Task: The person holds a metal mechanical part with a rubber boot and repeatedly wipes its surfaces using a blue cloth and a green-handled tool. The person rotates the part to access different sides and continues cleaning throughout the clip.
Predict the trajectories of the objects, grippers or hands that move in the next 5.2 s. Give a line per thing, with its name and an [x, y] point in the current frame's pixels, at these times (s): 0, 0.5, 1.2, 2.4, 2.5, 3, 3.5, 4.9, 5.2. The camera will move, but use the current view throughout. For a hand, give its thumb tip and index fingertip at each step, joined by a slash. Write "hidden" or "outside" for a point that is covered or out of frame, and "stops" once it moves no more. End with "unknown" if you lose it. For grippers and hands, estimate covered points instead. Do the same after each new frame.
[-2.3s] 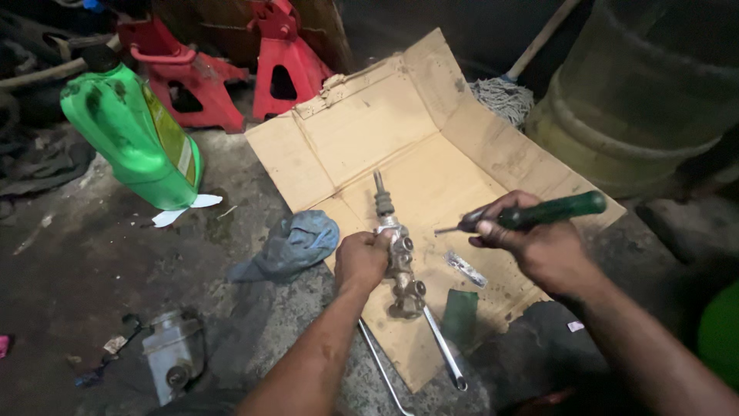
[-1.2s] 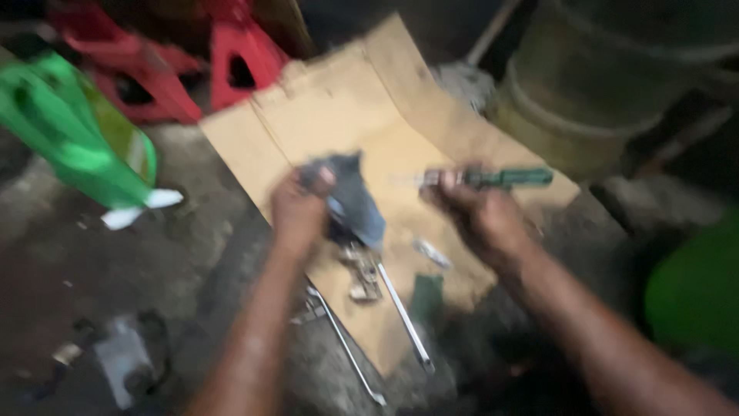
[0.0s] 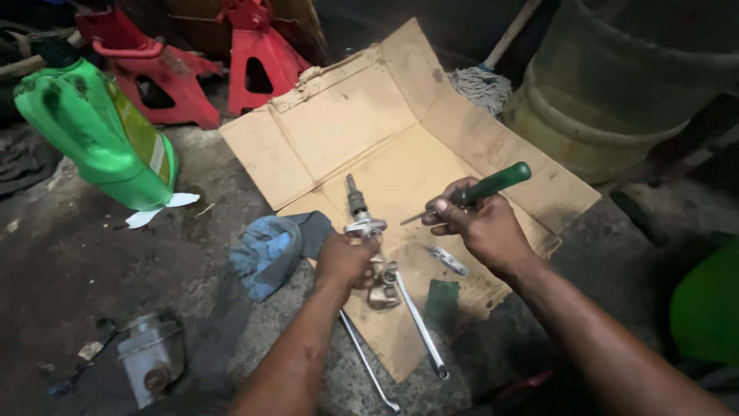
metal master cylinder with rubber boot: [371, 245] [380, 224] [381, 220] [314, 218] [345, 214] [354, 216] [368, 216] [389, 221] [390, 222]
green-handled screwdriver: [468, 194] [484, 180] [452, 241] [495, 199] [484, 199] [513, 176] [493, 190] [490, 175] [464, 216]
blue cloth: [275, 248] [275, 248] [275, 248] [324, 202] [364, 196] [396, 210] [427, 217] [420, 238] [417, 245]
left hand: [378, 237]/[370, 255] [378, 209]/[385, 214] [364, 189]/[390, 201] [283, 195]/[317, 207] [309, 187]/[343, 194] [322, 189]/[359, 198] [341, 185]/[376, 202] [394, 209]/[403, 210] [381, 191]/[405, 205]
right hand: [440, 206]/[442, 204] [456, 185]/[455, 186] [417, 244]/[421, 238] [464, 191]/[461, 194] [452, 193]/[453, 195] [481, 188]/[484, 175] [462, 193]/[466, 196] [481, 171]/[459, 172] [429, 236]/[419, 222]

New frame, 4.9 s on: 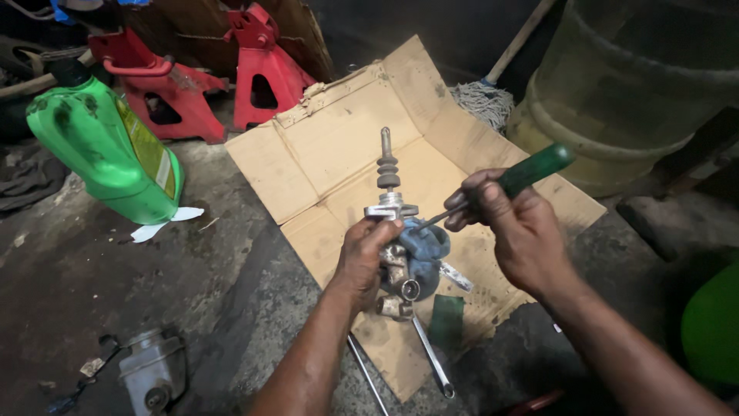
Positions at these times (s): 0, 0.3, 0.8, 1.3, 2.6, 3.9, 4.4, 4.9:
metal master cylinder with rubber boot: [393, 237] [394, 237] [400, 225] [410, 246] [406, 237] [404, 232] [383, 221] [385, 224]
green-handled screwdriver: [494, 190] [468, 231] [490, 225] [491, 254] [516, 234] [500, 185] [445, 231] [456, 215]
blue cloth: [424, 252] [421, 260] [422, 264] [435, 279] [437, 280] [443, 276] [435, 283] [429, 272]
left hand: [397, 224]/[407, 224] [385, 205]/[408, 219] [415, 214]/[405, 204] [419, 222]/[416, 226] [406, 210]/[417, 212] [391, 208]/[406, 216] [366, 197]/[382, 203] [373, 197]/[385, 205]
right hand: [485, 187]/[462, 187] [433, 251]/[423, 237] [449, 222]/[450, 228] [439, 254]/[443, 247] [442, 247]/[445, 243] [491, 191]/[476, 200] [433, 259]/[422, 245] [435, 235]/[434, 237]

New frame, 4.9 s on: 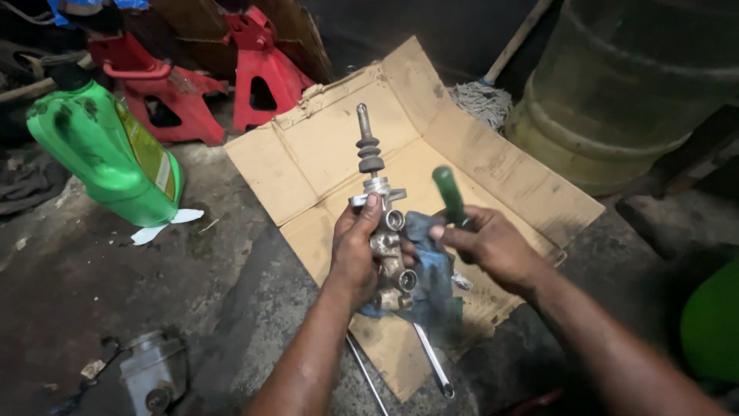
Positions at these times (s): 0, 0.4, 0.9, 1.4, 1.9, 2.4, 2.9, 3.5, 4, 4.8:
metal master cylinder with rubber boot: [385, 224] [379, 218] [390, 222] [395, 221] [393, 222] [411, 234] [414, 220] [375, 218] [376, 219] [387, 235]
green-handled screwdriver: [456, 215] [449, 226] [467, 199] [458, 221] [498, 203] [449, 250] [442, 230] [521, 185] [614, 116] [490, 232]
blue cloth: [430, 272] [424, 279] [436, 263] [420, 273] [439, 266] [447, 280] [440, 284] [450, 274] [514, 204] [507, 216]
left hand: [372, 197]/[385, 206] [371, 191]/[377, 195] [393, 199]/[393, 202] [409, 206]/[394, 195] [382, 199]/[396, 206] [400, 200]/[420, 213] [421, 199]/[407, 204] [330, 188]/[383, 202] [328, 191]/[381, 208] [353, 201]/[388, 209]
right hand: [435, 235]/[434, 237] [436, 260]/[434, 250] [442, 224]/[451, 208] [438, 248]/[446, 233] [455, 215]/[442, 208] [443, 248]/[421, 225] [437, 238]/[440, 237] [493, 211]/[489, 216] [572, 142]/[583, 149] [457, 283]/[461, 285]

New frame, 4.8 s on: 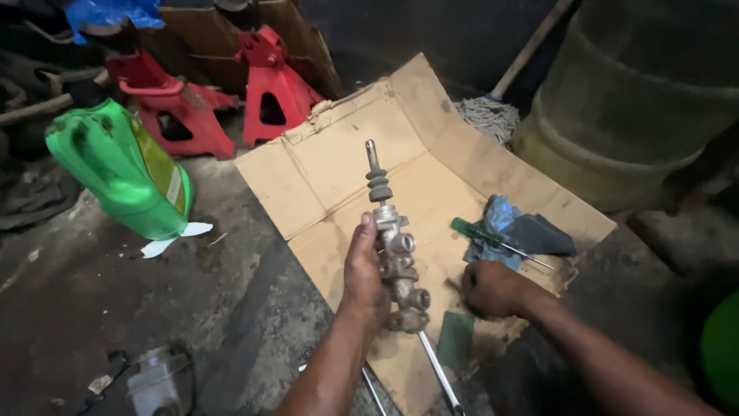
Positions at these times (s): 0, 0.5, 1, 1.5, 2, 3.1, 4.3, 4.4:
flat metal scraper blade: [458, 288] [438, 245] [425, 251] [423, 256] [423, 258] [424, 257] [428, 255] [429, 251]
left hand: [361, 212]/[396, 219] [341, 217]/[394, 214] [341, 226]/[388, 216] [340, 224]/[390, 215] [336, 222]/[386, 213] [343, 225]/[384, 210] stops
right hand: [465, 294]/[469, 295] [434, 245]/[437, 230] [424, 254]/[429, 233] [422, 254]/[429, 234] [415, 262]/[421, 242] [428, 258]/[438, 237] [426, 253]/[434, 236] [424, 256]/[431, 239]

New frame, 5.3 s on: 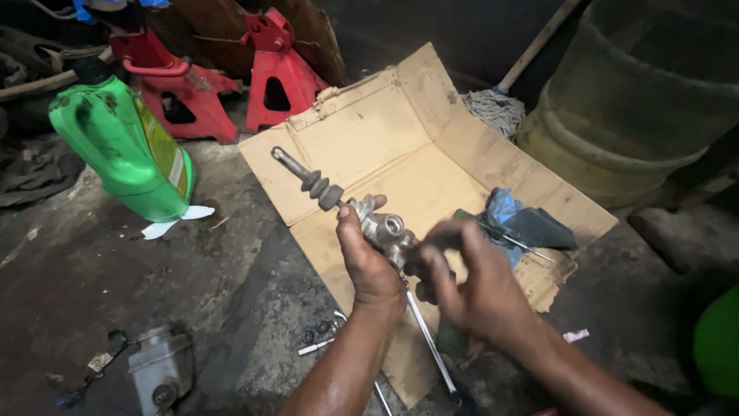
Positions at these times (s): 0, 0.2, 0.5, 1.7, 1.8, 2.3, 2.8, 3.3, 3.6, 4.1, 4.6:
metal master cylinder with rubber boot: [383, 233] [381, 232] [380, 234] [386, 237] [385, 234] [384, 235] [395, 238] [405, 245] [408, 244] [400, 231] [420, 243]
flat metal scraper blade: [430, 246] [423, 247] [426, 247] [447, 233] [444, 235] [450, 228] [454, 224] [435, 240] [433, 247] [474, 207] [463, 208]
left hand: [339, 211]/[380, 202] [337, 210]/[378, 201] [335, 210]/[376, 202] [339, 213]/[380, 205] [339, 214]/[379, 205] [339, 212]/[381, 204] [356, 202]/[394, 209] [365, 199]/[407, 221] [365, 198]/[405, 217] [354, 193]/[388, 202] [393, 199]/[413, 201]
right hand: [426, 250]/[436, 231] [427, 251]/[435, 234] [433, 245]/[443, 227] [438, 234]/[447, 224] [435, 238]/[445, 225] [445, 227]/[457, 216] [454, 230]/[458, 209] [443, 244]/[443, 233] [442, 253]/[439, 243] [470, 216]/[470, 218] [475, 217]/[471, 213]

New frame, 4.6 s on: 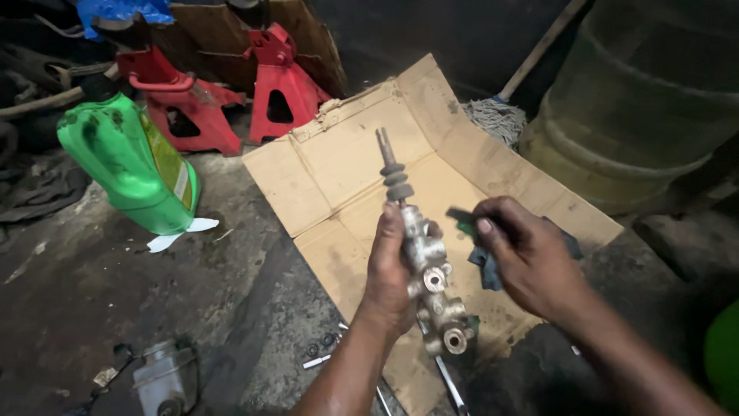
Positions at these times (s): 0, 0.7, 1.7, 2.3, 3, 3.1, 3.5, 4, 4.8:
metal master cylinder with rubber boot: [424, 254] [411, 244] [418, 249] [419, 247] [412, 244] [412, 246] [407, 245] stops
flat metal scraper blade: [466, 218] [453, 243] [435, 271] [439, 257] [432, 258] [431, 268] [431, 266] [434, 259] [455, 240]
left hand: [396, 211]/[416, 213] [391, 198]/[410, 215] [403, 203]/[420, 213] [400, 201]/[420, 211] [385, 203]/[409, 215] [382, 202]/[408, 213] [372, 202]/[403, 209] [365, 199]/[400, 206] [374, 191]/[402, 206]
right hand: [478, 228]/[474, 224] [462, 256]/[453, 242] [445, 273]/[443, 264] [445, 269]/[447, 263] [441, 271]/[451, 274] [439, 270]/[448, 272] [440, 268]/[444, 269] [442, 267]/[449, 279] [475, 252]/[455, 238]

